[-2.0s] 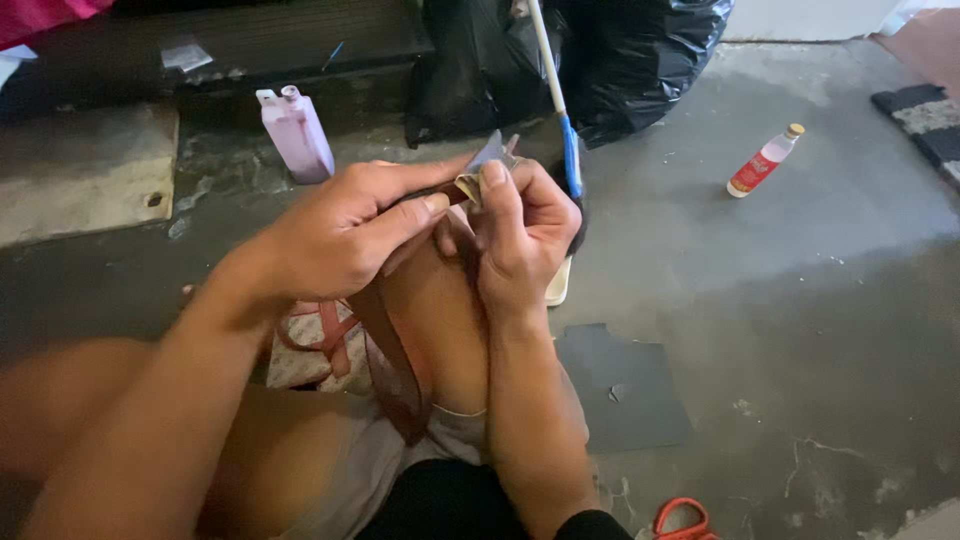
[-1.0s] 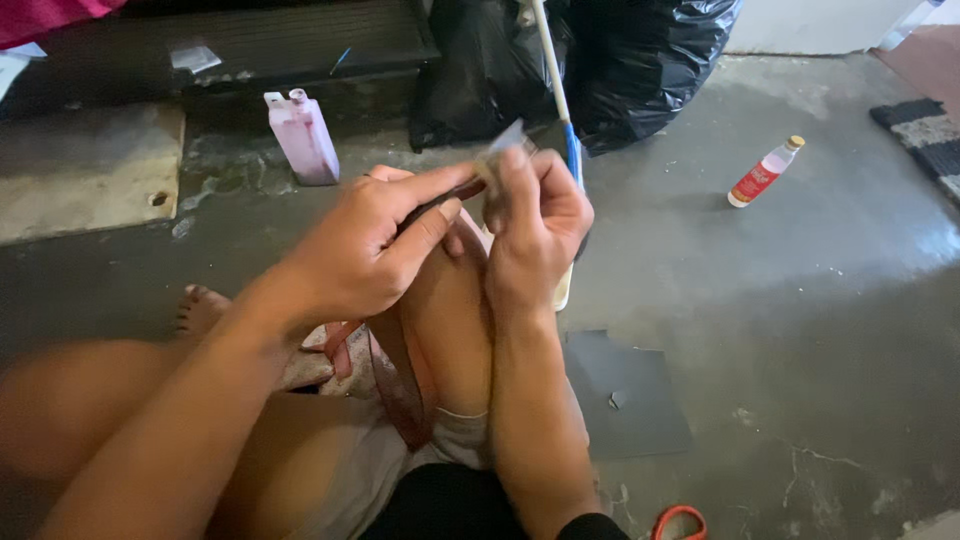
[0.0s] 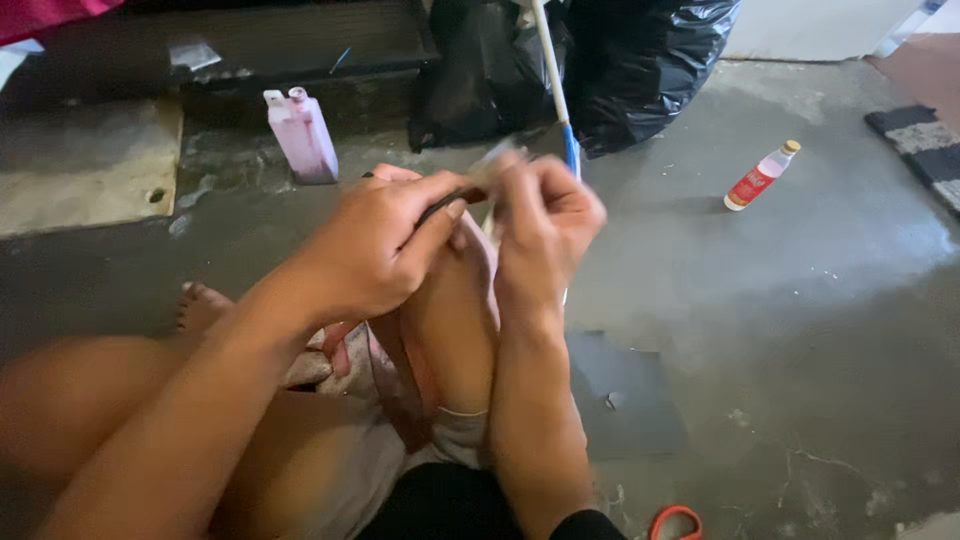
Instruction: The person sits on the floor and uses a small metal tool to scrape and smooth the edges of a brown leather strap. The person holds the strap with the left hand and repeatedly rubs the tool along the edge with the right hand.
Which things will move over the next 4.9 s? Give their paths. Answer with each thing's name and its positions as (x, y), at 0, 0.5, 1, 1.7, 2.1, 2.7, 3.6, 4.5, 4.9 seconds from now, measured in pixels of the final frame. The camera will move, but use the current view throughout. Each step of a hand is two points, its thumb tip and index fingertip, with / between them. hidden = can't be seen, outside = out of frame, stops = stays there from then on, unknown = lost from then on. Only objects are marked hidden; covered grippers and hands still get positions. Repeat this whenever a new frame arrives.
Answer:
small folded gray sanding tool: (490, 162) (507, 161) (527, 173) (553, 133) (544, 125) (522, 133) (518, 147) (497, 159) (497, 153)
left hand: (463, 207)/(486, 200) (462, 207)/(476, 212) (456, 208)/(474, 221) (458, 213)/(491, 164) (457, 214)/(491, 165) (455, 214)/(498, 160) (453, 212)/(501, 174) (454, 215)/(483, 184) (457, 208)/(479, 197)
right hand: (509, 160)/(519, 222) (523, 140)/(515, 197) (551, 156)/(554, 215) (571, 133)/(565, 188) (567, 126)/(568, 177) (537, 124)/(534, 175) (537, 132)/(545, 185) (506, 147)/(522, 205) (515, 145)/(516, 199)

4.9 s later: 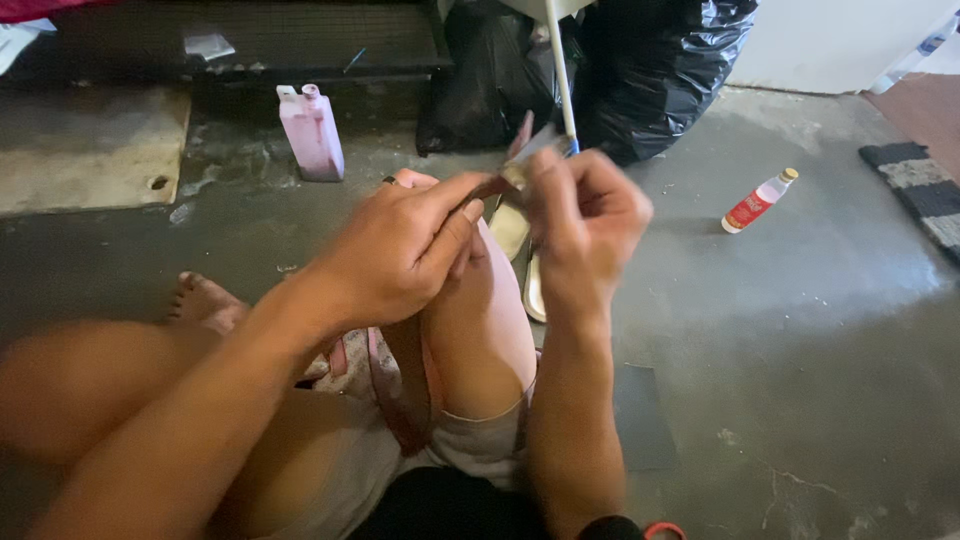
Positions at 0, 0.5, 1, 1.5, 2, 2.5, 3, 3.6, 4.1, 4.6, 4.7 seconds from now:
small folded gray sanding tool: (525, 159) (491, 169) (507, 164) (505, 171) (515, 178) (514, 188) (509, 192) (535, 181) (578, 189) (539, 184) (514, 192)
left hand: (482, 210)/(502, 201) (467, 218)/(457, 232) (474, 217)/(488, 194) (469, 222)/(464, 239) (469, 224)/(483, 222) (477, 229)/(488, 223) (472, 231)/(478, 248) (478, 234)/(471, 257) (467, 231)/(533, 186) (463, 228)/(530, 200) (478, 232)/(462, 252)
right hand: (543, 153)/(540, 205) (498, 171)/(511, 229) (523, 164)/(520, 223) (515, 166)/(507, 217) (524, 178)/(514, 220) (526, 189)/(513, 229) (518, 188)/(513, 226) (550, 180)/(531, 221) (600, 196)/(574, 237) (553, 191)/(538, 239) (527, 197)/(514, 239)

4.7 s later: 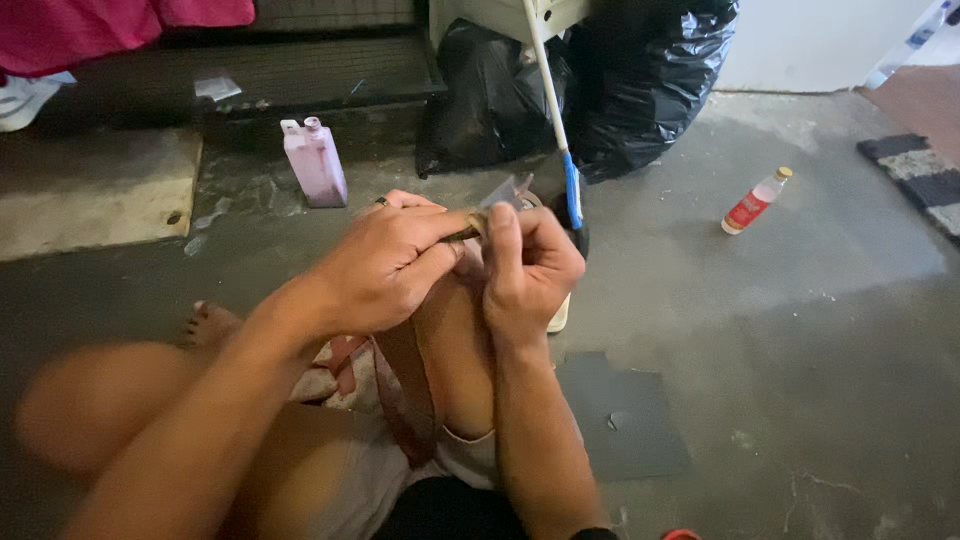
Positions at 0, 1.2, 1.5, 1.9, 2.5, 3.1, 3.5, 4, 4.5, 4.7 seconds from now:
brown leather strap: (398, 349) (396, 346) (398, 346) (395, 346) (399, 343) (401, 353) (401, 351) (428, 284) (428, 286) (422, 273)
small folded gray sanding tool: (494, 204) (506, 198) (483, 217) (510, 195) (570, 184) (528, 213) (523, 217) (542, 233) (537, 223) (492, 220)
left hand: (462, 244)/(449, 263) (456, 245)/(479, 250) (457, 247)/(463, 267) (458, 243)/(457, 263) (449, 241)/(505, 211) (459, 244)/(496, 188) (491, 270)/(504, 198) (487, 234)/(453, 249) (482, 221)/(452, 240) (465, 185)/(440, 219)
right hand: (505, 208)/(497, 248) (513, 200)/(497, 237) (482, 214)/(484, 257) (506, 203)/(495, 238) (590, 185)/(567, 211) (544, 216)/(527, 246) (535, 221)/(525, 244) (549, 229)/(549, 248) (542, 218)/(544, 245) (507, 221)/(503, 248)

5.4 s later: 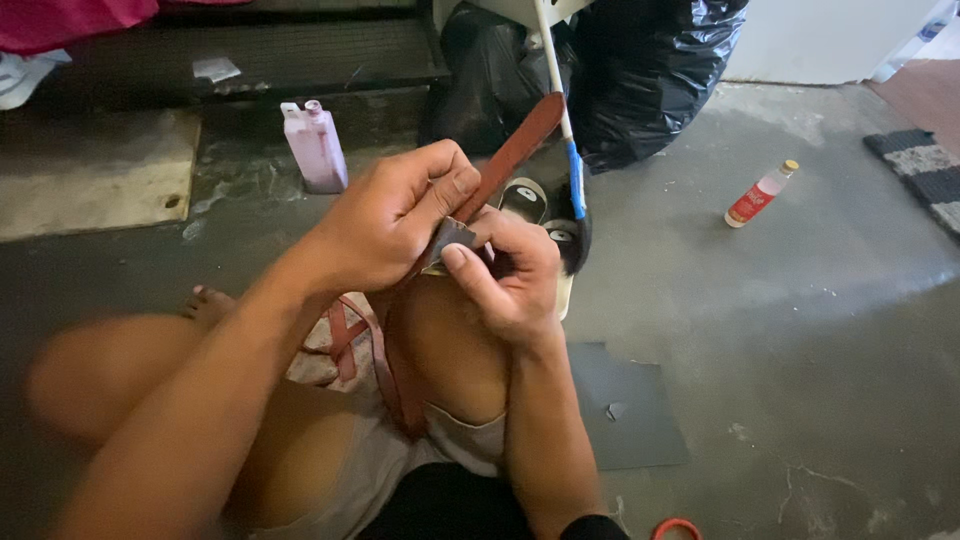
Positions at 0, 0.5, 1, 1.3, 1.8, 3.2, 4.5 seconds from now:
small folded gray sanding tool: (451, 241) (466, 235) (453, 233) (470, 221) (503, 201) (516, 195) (533, 194)
left hand: (475, 175)/(449, 213) (474, 176)/(443, 216) (472, 179)/(433, 216) (475, 181)/(442, 221) (477, 186)/(442, 235) (476, 185)/(442, 231) (467, 171)/(437, 213)
right hand: (449, 247)/(473, 270) (465, 240)/(479, 256) (460, 234)/(482, 263) (481, 221)/(491, 249) (510, 203)/(520, 251) (521, 199)/(519, 238) (538, 202)/(544, 215)

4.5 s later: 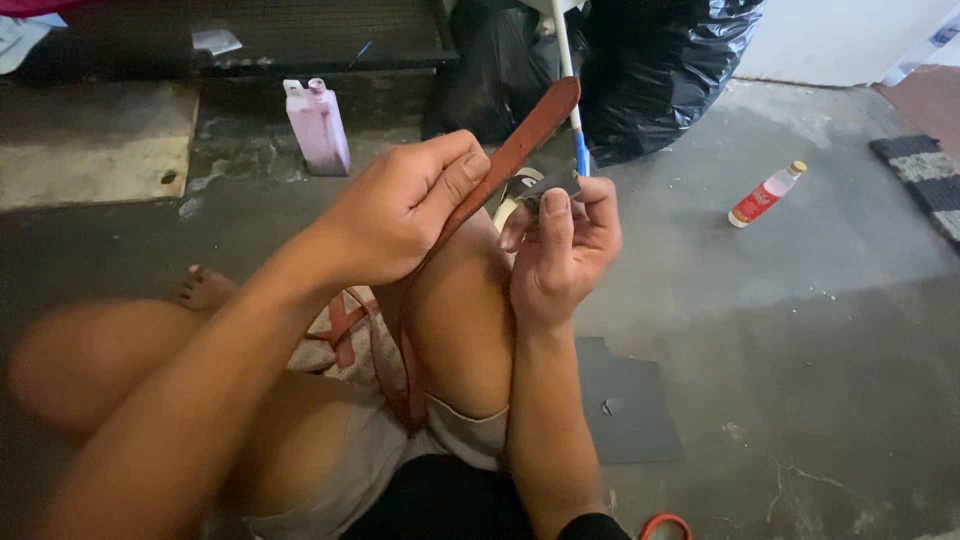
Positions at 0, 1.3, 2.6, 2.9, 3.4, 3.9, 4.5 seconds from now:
brown leather strap: (435, 249) (443, 250) (408, 266) stops
small folded gray sanding tool: (550, 186) (504, 199) (459, 212) (480, 198) (492, 183) (519, 179) (485, 193)
left hand: (484, 159)/(451, 201) (487, 168)/(456, 209) (492, 109)/(488, 168) (503, 131)/(495, 154) (513, 127)/(511, 145) (493, 112)/(454, 181) (504, 118)/(458, 179)
right hand: (556, 194)/(561, 209) (515, 200)/(523, 195) (469, 216)/(476, 213) (489, 200)/(499, 210) (503, 188)/(512, 202) (524, 191)/(529, 199) (504, 192)/(523, 202)

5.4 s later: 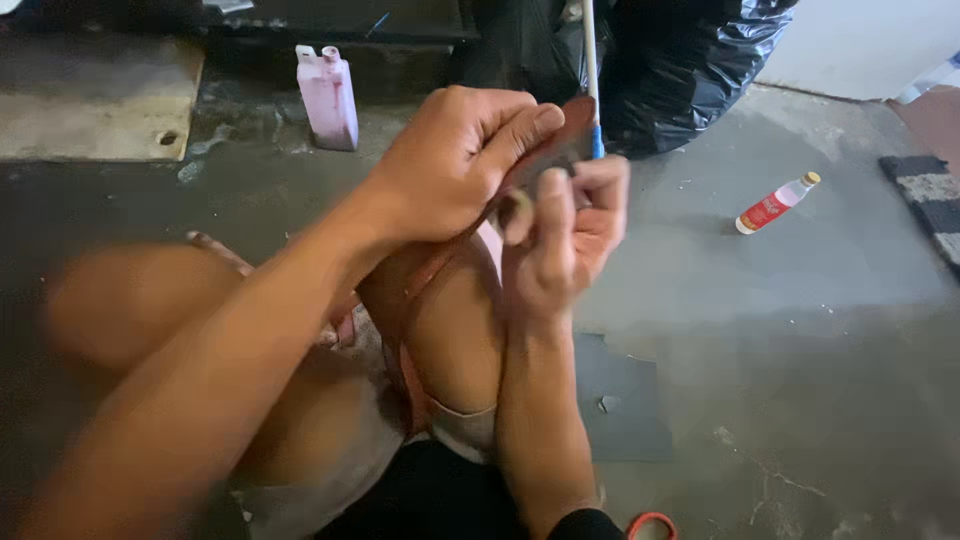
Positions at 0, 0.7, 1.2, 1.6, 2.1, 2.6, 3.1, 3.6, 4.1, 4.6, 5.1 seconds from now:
small folded gray sanding tool: (549, 165) (545, 173) (530, 186) (557, 165) (535, 176) (522, 182) (552, 170) (556, 171) (549, 174) (539, 180) (560, 176)
left hand: (558, 112)/(495, 164) (555, 115)/(490, 170) (558, 117)/(496, 171) (559, 119)/(503, 174) (556, 123)/(500, 171) (554, 111)/(496, 173) (558, 122)/(504, 180) (564, 124)/(508, 182) (559, 123)/(505, 175) (559, 127)/(498, 178) (559, 133)/(502, 184)
right hand: (552, 174)/(571, 198) (549, 180)/(564, 200) (544, 189)/(554, 210) (567, 168)/(580, 199) (547, 185)/(561, 209) (533, 190)/(549, 200) (564, 177)/(574, 201) (567, 176)/(578, 200) (552, 182)/(559, 197) (549, 184)/(560, 200) (573, 180)/(571, 202)

